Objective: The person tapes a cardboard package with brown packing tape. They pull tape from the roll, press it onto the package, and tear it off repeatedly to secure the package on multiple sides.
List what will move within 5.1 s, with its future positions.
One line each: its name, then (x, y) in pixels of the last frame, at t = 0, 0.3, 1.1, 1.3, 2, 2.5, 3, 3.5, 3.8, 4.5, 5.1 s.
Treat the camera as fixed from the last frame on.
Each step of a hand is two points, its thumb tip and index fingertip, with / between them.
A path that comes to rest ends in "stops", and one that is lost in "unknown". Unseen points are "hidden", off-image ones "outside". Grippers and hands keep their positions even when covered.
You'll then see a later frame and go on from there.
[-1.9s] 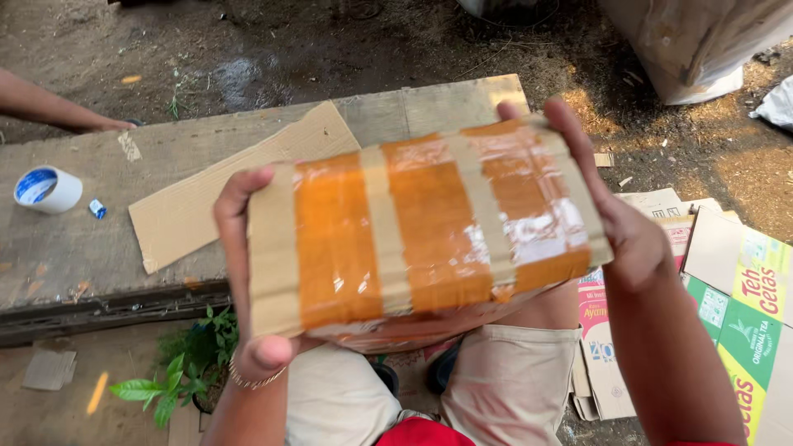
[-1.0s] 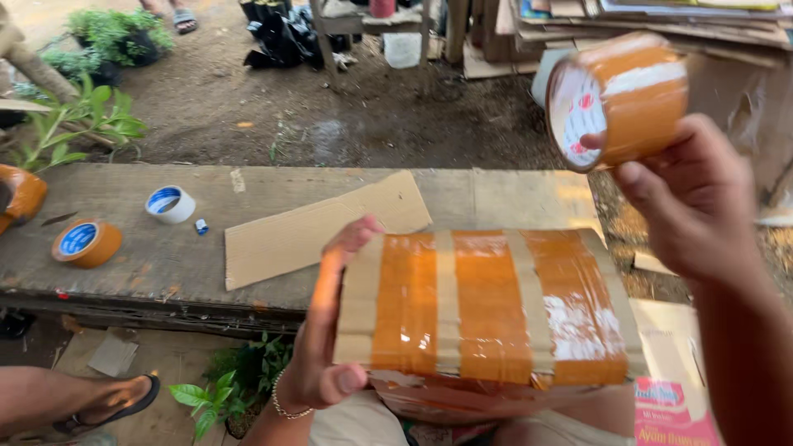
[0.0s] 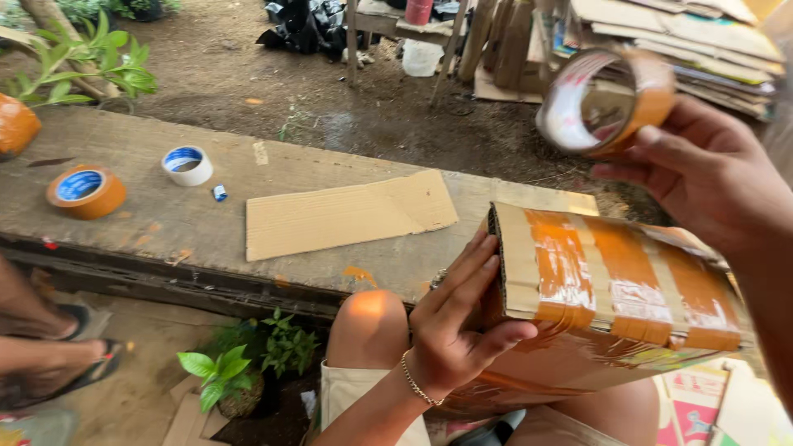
cardboard package with brown tape: (595, 304) (608, 311) (583, 304) (583, 300) (571, 299) (588, 323) (573, 307) (609, 324) (561, 304) (616, 322) (586, 314)
brown tape roll with red-and-white core: (606, 102) (607, 165) (608, 262) (608, 262) (608, 262) (608, 262) (608, 262) (608, 262) (608, 262) (616, 124) (532, 78)
left hand: (532, 331)/(489, 250) (537, 337)/(527, 278) (462, 286)/(442, 238) (457, 291)/(434, 230) (472, 302)/(466, 231) (485, 338)/(473, 234) (480, 302)/(446, 221) (470, 362)/(438, 265) (433, 345)/(414, 291) (479, 341)/(466, 302) (492, 155)/(444, 40)
right hand: (648, 131)/(621, 112) (618, 260)/(622, 244) (580, 348)/(596, 317) (584, 353)/(601, 310) (685, 354)/(659, 268) (710, 388)/(690, 288) (696, 343)/(680, 254) outside/(763, 258) (606, 270)/(607, 253) (632, 196)/(615, 158) (501, 158)/(496, 122)

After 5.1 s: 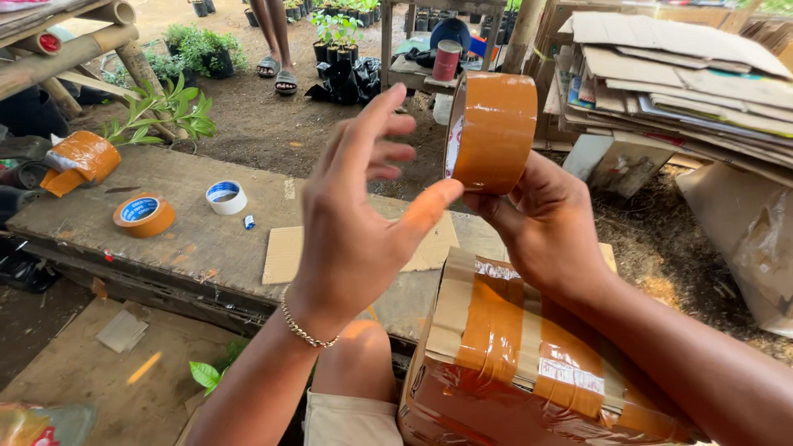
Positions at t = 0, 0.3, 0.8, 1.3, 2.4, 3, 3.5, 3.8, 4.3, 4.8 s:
brown tape roll with red-and-white core: (491, 131) (488, 155) (469, 154) (472, 155) (463, 159) (471, 156) (467, 161) (468, 163) (487, 159) (474, 170)
left hand: (446, 195)/(394, 102) (476, 214)/(433, 136) (451, 218)/(463, 157) (446, 206)/(446, 172) (450, 194)/(440, 185) (452, 194)/(452, 170) (447, 191)/(437, 179) (432, 187)/(427, 177) (438, 180)/(429, 167) (417, 177)/(413, 161)
right hand: (468, 199)/(462, 167) (477, 224)/(462, 192) (476, 224)/(468, 198) (475, 219)/(472, 205) (486, 218)/(482, 202) (488, 219)/(492, 202) (489, 221)/(484, 201) (485, 214)/(471, 177) (485, 213)/(467, 171) (472, 200)/(479, 158)

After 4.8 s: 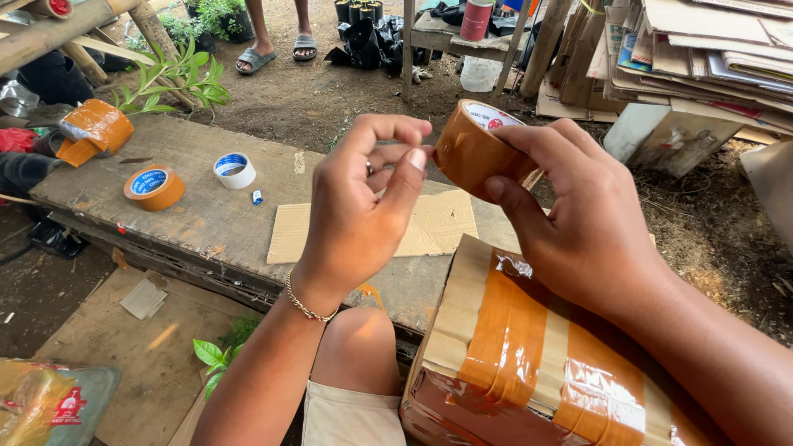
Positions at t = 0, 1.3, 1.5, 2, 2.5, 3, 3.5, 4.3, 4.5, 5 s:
brown tape roll with red-and-white core: (488, 151) (494, 136) (495, 136) (487, 147) (477, 150) (477, 156) (484, 149) (489, 145) (489, 145) (486, 163)
left hand: (421, 157)/(417, 138) (439, 181)/(432, 163) (437, 176)/(435, 159) (432, 189)/(426, 181) (433, 190)/(429, 182) (434, 201)/(431, 189) (430, 185)/(424, 174) (457, 180)/(441, 164) (449, 176)/(441, 166) (445, 183)/(438, 180)
right hand: (487, 187)/(498, 134) (493, 190)/(496, 144) (493, 190)/(497, 144) (482, 201)/(482, 152) (482, 201)/(487, 150) (484, 204)/(484, 155) (489, 192)/(499, 144) (492, 196)/(499, 150) (489, 199)/(497, 154) (489, 199)/(475, 149)

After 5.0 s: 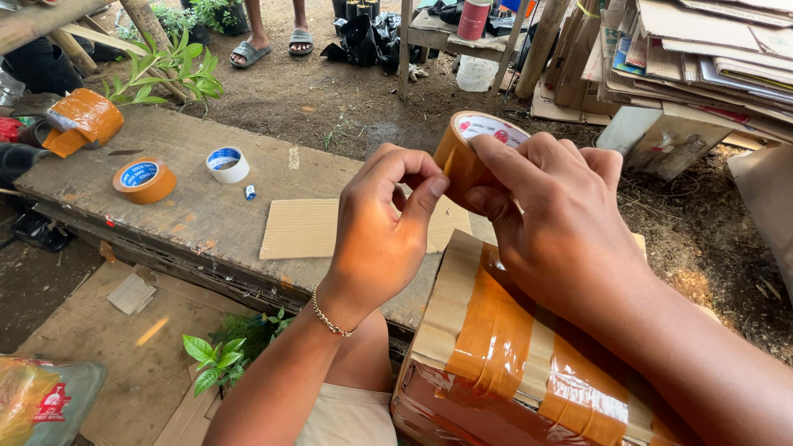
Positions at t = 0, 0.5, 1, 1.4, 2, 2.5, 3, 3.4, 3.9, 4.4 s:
brown tape roll with red-and-white core: (483, 161) (489, 162) (484, 180) (477, 204) (554, 290) (580, 311) (639, 339) (634, 344) (641, 351) (659, 349)
left hand: (442, 180)/(435, 177) (443, 181)/(439, 142) (447, 160)/(441, 160) (390, 169)/(405, 182) (422, 264)/(439, 278) (426, 298)/(432, 306) (393, 274)/(391, 288) (399, 296)/(395, 306) (431, 321)/(426, 334) (454, 336)/(448, 349)
right hand: (485, 197)/(473, 147) (482, 198)/(471, 162) (460, 212)/(472, 156) (492, 287)/(520, 148) (573, 292)/(574, 204) (641, 370)/(690, 263) (710, 362)/(714, 272) (698, 378)/(677, 279) (691, 366)/(664, 267) (716, 372)/(672, 271)

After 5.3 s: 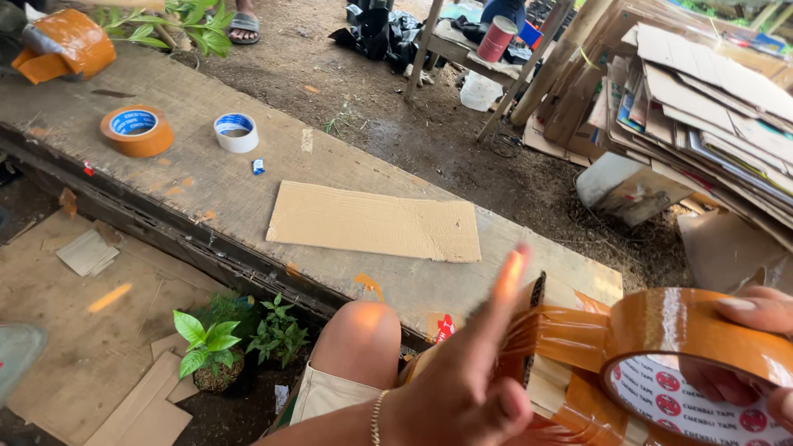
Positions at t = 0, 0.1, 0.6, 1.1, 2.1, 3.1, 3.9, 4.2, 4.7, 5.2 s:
cardboard package with brown tape: (570, 396) (570, 396) (570, 396) (561, 444) (598, 437) (526, 400) (500, 393) (509, 373) (526, 376) (561, 400)
brown tape roll with red-and-white core: (704, 368) (704, 368) (757, 381) outside outside outside outside outside outside outside
left hand: (506, 394)/(509, 257) (539, 441)/(517, 263) outside/(486, 245) (549, 401)/(491, 213) outside/(675, 228) (518, 376)/(518, 287) (518, 397)/(552, 389) outside outside outside
right hand: (742, 403)/(700, 315) (745, 406)/(706, 320) (705, 392)/(654, 316) (653, 350)/(619, 368) (685, 391)/(709, 428) outside outside outside outside outside

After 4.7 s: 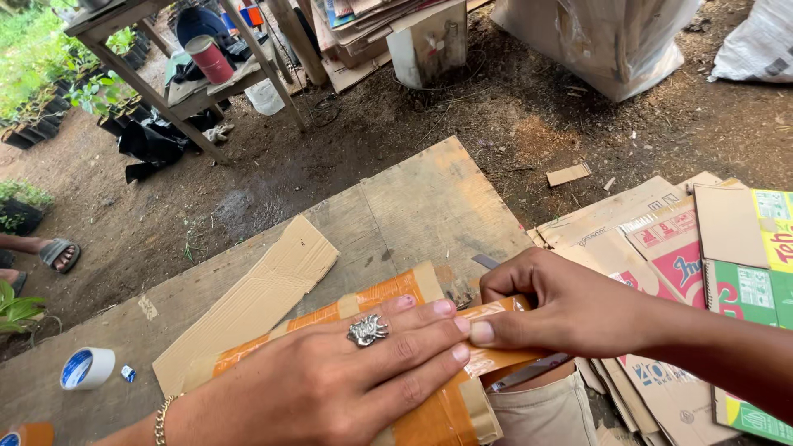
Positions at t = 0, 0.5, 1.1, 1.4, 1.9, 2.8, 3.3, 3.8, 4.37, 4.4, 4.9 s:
cardboard package with brown tape: (359, 365) (393, 362) (381, 383) (379, 394) (372, 404) (356, 432) (369, 429) (365, 427) (351, 429) (348, 428) (359, 425)
brown tape roll with red-and-white core: (514, 341) (550, 348) (540, 354) (521, 364) (512, 379) (517, 361) stops
thin metal cutter blade: (488, 263) (488, 263) (488, 263) (488, 263) (494, 265) (503, 269) (541, 319) (475, 377) (511, 393) (536, 355) (484, 267)
left hand: (388, 405)/(442, 357) (431, 392)/(470, 371) (434, 424)/(440, 398) (436, 445)/(419, 412) outside/(409, 422) outside/(396, 403) (453, 426)/(400, 397) (438, 419)/(395, 394) (448, 434)/(394, 387) (449, 433)/(393, 387) outside/(428, 416)
right hand: (482, 325)/(520, 338) (555, 305)/(558, 335) (480, 323)/(533, 340) (460, 325)/(512, 344) (449, 321)/(480, 341) (508, 282)/(509, 272) (573, 327)/(547, 305) (508, 405)/(489, 370) (552, 391)/(529, 346) (568, 363)/(546, 313) (489, 242)/(472, 238)

